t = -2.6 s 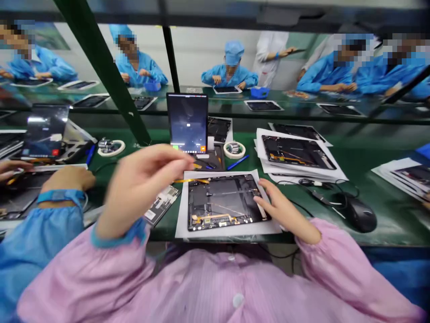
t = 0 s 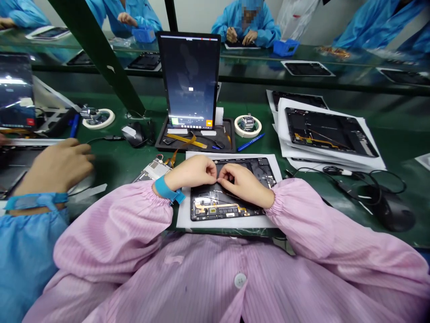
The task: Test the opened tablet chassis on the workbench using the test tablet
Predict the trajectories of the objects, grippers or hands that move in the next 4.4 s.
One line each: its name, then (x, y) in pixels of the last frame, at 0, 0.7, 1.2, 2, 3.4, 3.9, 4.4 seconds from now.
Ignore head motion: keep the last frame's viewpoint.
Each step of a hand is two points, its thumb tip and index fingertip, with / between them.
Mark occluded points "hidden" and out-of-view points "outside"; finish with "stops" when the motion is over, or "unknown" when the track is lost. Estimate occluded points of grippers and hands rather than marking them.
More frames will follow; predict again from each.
black USB cable: (310, 170) (310, 170) (297, 179) (300, 194) (319, 202) stops
black computer mouse: (393, 210) (393, 210) (393, 210) (393, 210) hidden hidden (410, 211)
left hand: (214, 181)/(214, 183) (215, 182)/(214, 182) (251, 162)/(245, 160) (255, 161)/(247, 165) (259, 160)/(252, 163) stops
right hand: (221, 181)/(221, 181) (221, 178)/(221, 179) (305, 182)/(301, 182) (296, 184)/(293, 187) unknown

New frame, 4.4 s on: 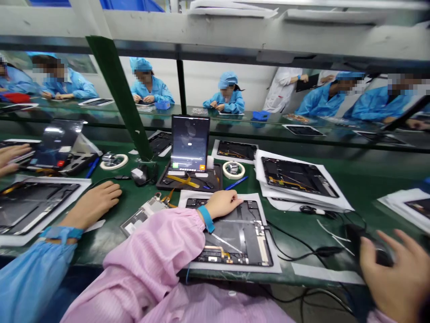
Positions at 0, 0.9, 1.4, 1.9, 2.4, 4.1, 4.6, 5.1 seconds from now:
black USB cable: (293, 238) (279, 238) (278, 227) (272, 228) (288, 236) (292, 238) stops
right hand: (362, 236)/(374, 222) (261, 226)/(266, 239) (292, 221)/(283, 219) (266, 224)/(260, 217) (262, 232)/(260, 218) unknown

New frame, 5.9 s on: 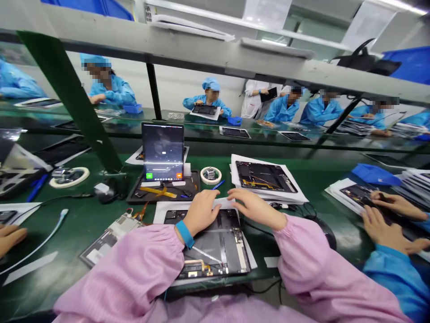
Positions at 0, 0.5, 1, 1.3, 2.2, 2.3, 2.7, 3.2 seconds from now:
blue pen: (218, 185) (223, 180) (254, 213) (258, 216) (242, 216) (220, 205) (208, 191) hidden
left hand: (220, 204)/(221, 194) (147, 174)/(142, 172) (179, 188)/(174, 191) (196, 230)/(187, 225) (188, 231)/(180, 228) (187, 234)/(180, 231) (187, 233)/(183, 232) (183, 233)/(185, 232)
right hand: (233, 203)/(227, 200) (222, 185)/(222, 181) (240, 207)/(240, 208) (240, 215)/(243, 218) (229, 206)/(228, 204) (225, 199)/(222, 195) (212, 178)/(211, 171) (206, 180)/(204, 166)

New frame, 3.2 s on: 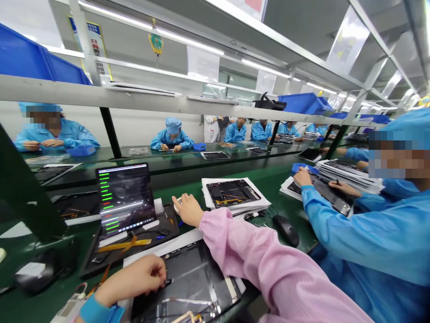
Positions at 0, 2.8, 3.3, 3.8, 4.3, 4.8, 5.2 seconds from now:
opened black tablet chassis: hidden (247, 170) (242, 169) (237, 171) (233, 169) (218, 148) (177, 262)
white paper sheet: hidden (248, 171) (243, 171) (238, 172) (237, 170) (227, 163) (174, 309)
orange flex ribbon cable: (104, 276) (100, 281) (105, 284) (105, 284) (105, 284) (105, 284) (138, 241)
left hand: (159, 285)/(162, 283) (166, 242)/(163, 242) (168, 250)/(165, 252) unknown
right hand: (178, 212)/(174, 197) (267, 174)/(265, 164) (245, 167)/(245, 166) (238, 177)/(239, 174) (236, 171)/(237, 168) (234, 148)/(230, 146) (213, 277)/(181, 274)

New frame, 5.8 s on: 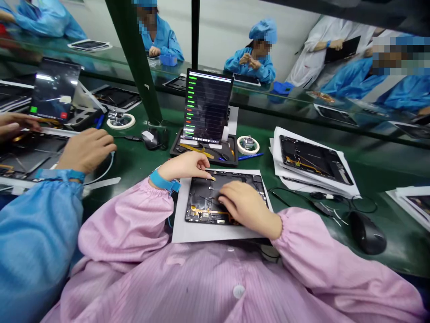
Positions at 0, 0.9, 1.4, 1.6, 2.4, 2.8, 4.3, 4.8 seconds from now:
orange flex ribbon cable: (207, 173) (183, 162) (184, 162) (183, 162) (183, 162) (183, 162) (188, 166) (188, 166)
black USB cable: (282, 200) (282, 200) (282, 200) (282, 200) (282, 200) (282, 200) (281, 197) (282, 213)
left hand: (211, 177)/(209, 169) (211, 183)/(211, 186) (210, 186)/(211, 190) (209, 186)/(211, 190) (210, 186)/(211, 190) (213, 187)/(213, 189) (247, 176)/(240, 176) (252, 180)/(241, 183)
right hand: (220, 200)/(218, 195) (216, 189)/(217, 190) (216, 189)/(217, 190) (216, 189)/(217, 189) (216, 189)/(217, 190) (219, 183)/(220, 184) (282, 203)/(279, 200) (279, 212)/(274, 210)

